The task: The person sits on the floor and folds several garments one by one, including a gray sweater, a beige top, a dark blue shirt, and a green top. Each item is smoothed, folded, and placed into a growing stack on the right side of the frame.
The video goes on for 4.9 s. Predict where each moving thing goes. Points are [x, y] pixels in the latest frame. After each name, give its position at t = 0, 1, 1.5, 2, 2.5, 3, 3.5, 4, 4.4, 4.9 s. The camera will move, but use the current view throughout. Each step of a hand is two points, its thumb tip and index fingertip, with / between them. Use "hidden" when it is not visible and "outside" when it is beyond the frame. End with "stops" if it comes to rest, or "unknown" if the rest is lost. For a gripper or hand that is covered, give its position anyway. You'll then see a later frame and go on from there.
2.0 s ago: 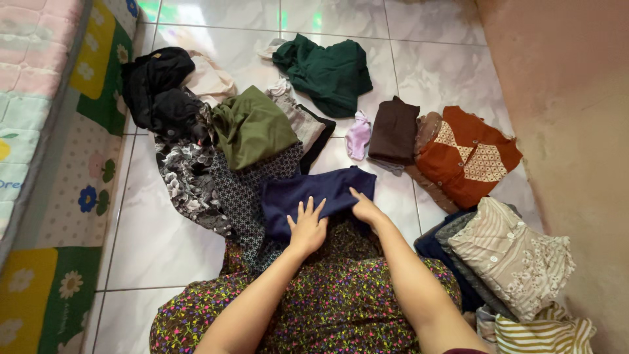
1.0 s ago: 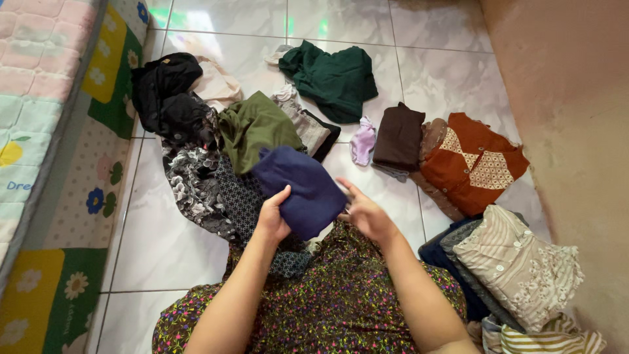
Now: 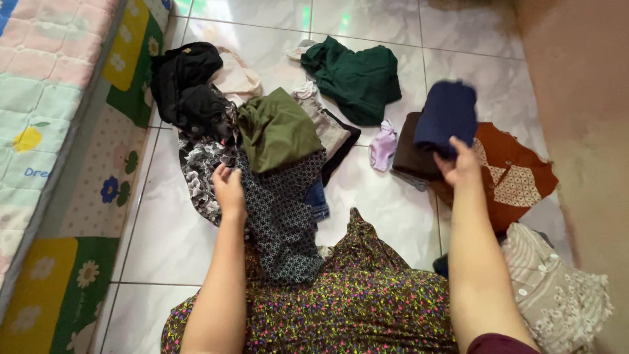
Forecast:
navy blue top: [447, 118] [438, 141] stops
olive green top: [277, 130] [292, 145] [325, 168] [355, 197] [390, 257] [402, 277] [398, 286] [360, 207] [346, 208] [321, 199]
left hand: [238, 169]/[224, 163] [347, 224]/[354, 221] [318, 189]/[317, 181] [332, 250]/[325, 240] [321, 194]/[318, 198] [349, 273]/[358, 260] [349, 237]/[364, 224] [282, 171]/[315, 174] [300, 173]/[325, 184] [243, 161]/[274, 159]
right hand: [452, 138]/[453, 134] [356, 192]/[352, 178] [390, 188]/[382, 184] [438, 181]/[428, 167] [465, 224]/[456, 237] [476, 264]/[465, 270] [457, 269]/[440, 274] [464, 186]/[446, 176] [432, 180]/[432, 161] [400, 205]/[409, 167]

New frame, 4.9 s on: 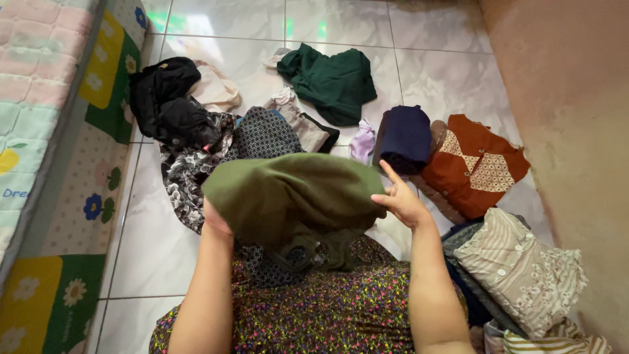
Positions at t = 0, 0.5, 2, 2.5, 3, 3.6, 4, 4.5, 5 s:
olive green top: [295, 200] [328, 203] [345, 192] [344, 144] [323, 230] [319, 204] [315, 198] [308, 200] [338, 192]
left hand: [215, 169]/[247, 165] [210, 167]/[250, 170] [215, 182]/[211, 175] [214, 168]/[205, 166] [235, 234]/[232, 235] [305, 209]/[302, 181] [304, 223]/[309, 196] [323, 219]/[315, 192] [318, 193]/[338, 198]
right hand: [374, 199]/[380, 162] [405, 183]/[421, 144] [480, 172]/[488, 167] [496, 170]/[496, 169] [421, 213]/[420, 215] [377, 185]/[386, 170] [328, 242]/[331, 196] [344, 201]/[348, 186] [355, 184]/[337, 174]

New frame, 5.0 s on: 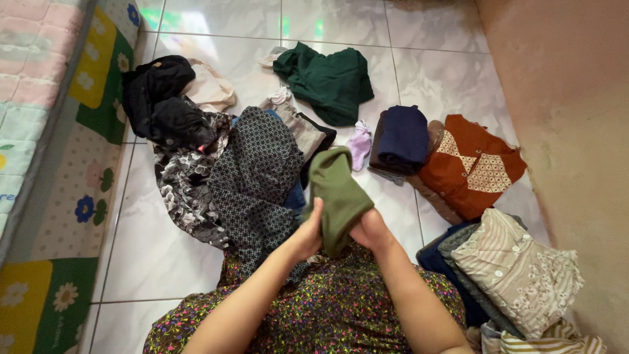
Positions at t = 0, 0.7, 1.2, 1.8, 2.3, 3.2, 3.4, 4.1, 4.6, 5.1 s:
olive green top: [337, 197] [297, 190] [336, 175] [413, 139] [410, 138] [410, 145] stops
black geometric-patterned shirt: [255, 182] [255, 182] [255, 182] [255, 182] [254, 164] [331, 236] [323, 264] [285, 261] [281, 241] [290, 219]
left hand: [317, 198]/[336, 202] [279, 183]/[294, 180] [285, 189]/[280, 184] [239, 179]/[231, 174] [245, 193]/[231, 184] [307, 225]/[307, 209] [298, 221]/[304, 210] [298, 217]/[298, 209] [196, 194]/[197, 188] [313, 226]/[295, 219]
right hand: [354, 189]/[336, 179] [353, 195]/[332, 176] [354, 186]/[350, 165] [413, 161]/[430, 152] [427, 151]/[440, 143] [372, 175]/[358, 173] [368, 179]/[360, 175] [328, 206]/[324, 205] [378, 182]/[367, 180] [352, 190]/[342, 185]

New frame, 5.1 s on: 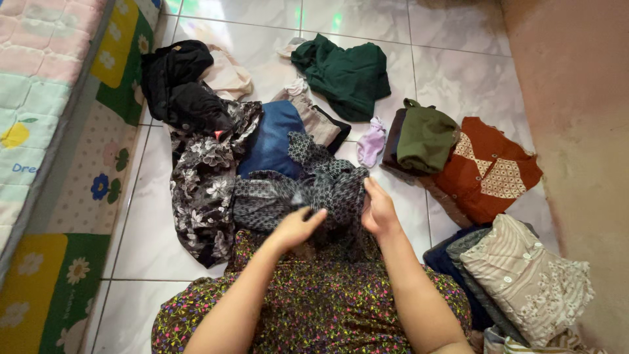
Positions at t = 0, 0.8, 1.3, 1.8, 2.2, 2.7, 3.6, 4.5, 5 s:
black geometric-patterned shirt: [314, 195] [315, 192] [330, 203] [330, 207] [329, 209] [339, 231] [302, 199] [306, 206] [292, 195]
left hand: [325, 212]/[306, 205] [217, 174]/[215, 170] [320, 229]/[314, 218] [309, 195]/[305, 193] [319, 208]/[322, 194] [310, 212]/[313, 201] [221, 164]/[226, 167] [289, 196]/[300, 183] [221, 172]/[219, 168]
right hand: [366, 179]/[356, 174] [410, 173]/[404, 169] [396, 171]/[387, 168] [359, 181]/[364, 170] [341, 195]/[336, 193] [386, 195]/[374, 192] [359, 218]/[362, 191] [343, 213]/[342, 193] [363, 202]/[359, 205]

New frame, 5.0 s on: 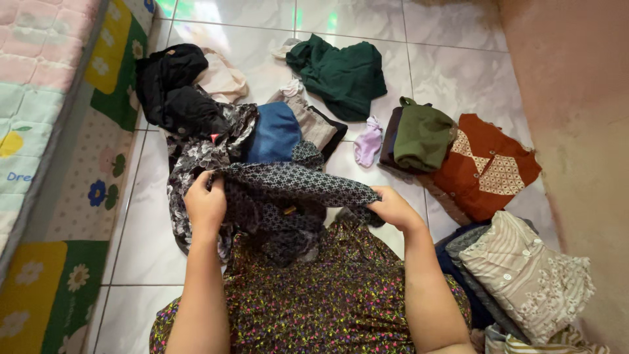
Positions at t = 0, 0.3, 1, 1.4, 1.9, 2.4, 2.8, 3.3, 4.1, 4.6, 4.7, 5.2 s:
black geometric-patterned shirt: [287, 197] [290, 201] [267, 208] [254, 212] [232, 213] [268, 199] [259, 200] [252, 198] stops
left hand: [218, 174]/[216, 170] [266, 210]/[265, 175] [251, 184]/[260, 176] [226, 179]/[235, 167] [193, 177]/[205, 163] [167, 168]/[174, 158] [153, 176]/[160, 164] [151, 181]/[159, 168] [152, 181]/[160, 169] [152, 177]/[160, 166] [153, 176]/[161, 164] [170, 174]/[173, 164]
right hand: [361, 202]/[357, 204] [329, 210]/[326, 197] [300, 236]/[301, 226] [298, 243]/[293, 215] [307, 227]/[306, 216] [367, 182]/[366, 178] [354, 197]/[355, 191] [313, 225]/[318, 220] [329, 197]/[333, 182] [315, 221]/[313, 204] [315, 222]/[314, 206] [333, 203]/[332, 197]

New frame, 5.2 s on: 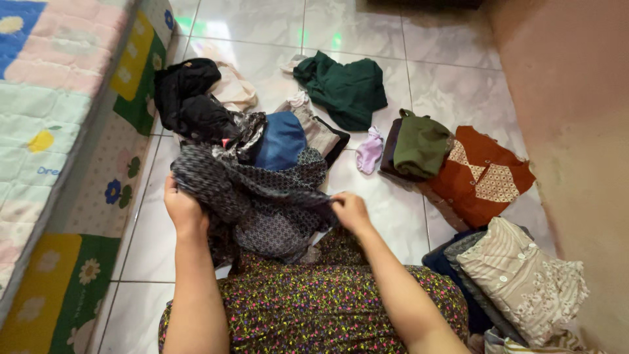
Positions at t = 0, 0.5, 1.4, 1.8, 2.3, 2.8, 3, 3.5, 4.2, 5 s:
black geometric-patterned shirt: [258, 200] [301, 181] [306, 234] [288, 199] [288, 199] [283, 197] stops
left hand: [182, 171]/[185, 162] [169, 134]/[171, 126] [139, 178]/[151, 171] [214, 150]/[182, 135] [299, 229]/[297, 227] [290, 237]/[288, 237] [278, 229]/[276, 227] [285, 233]/[284, 231] [288, 225]/[289, 223] [294, 216]/[295, 210]
right hand: [334, 204]/[333, 199] [468, 118]/[464, 113] [506, 156]/[503, 155] [392, 172]/[398, 158] [333, 220]/[330, 217] [312, 226]/[312, 222] [307, 221]/[305, 218] [296, 229]/[295, 221] [296, 226]/[296, 221] [301, 213]/[300, 214]

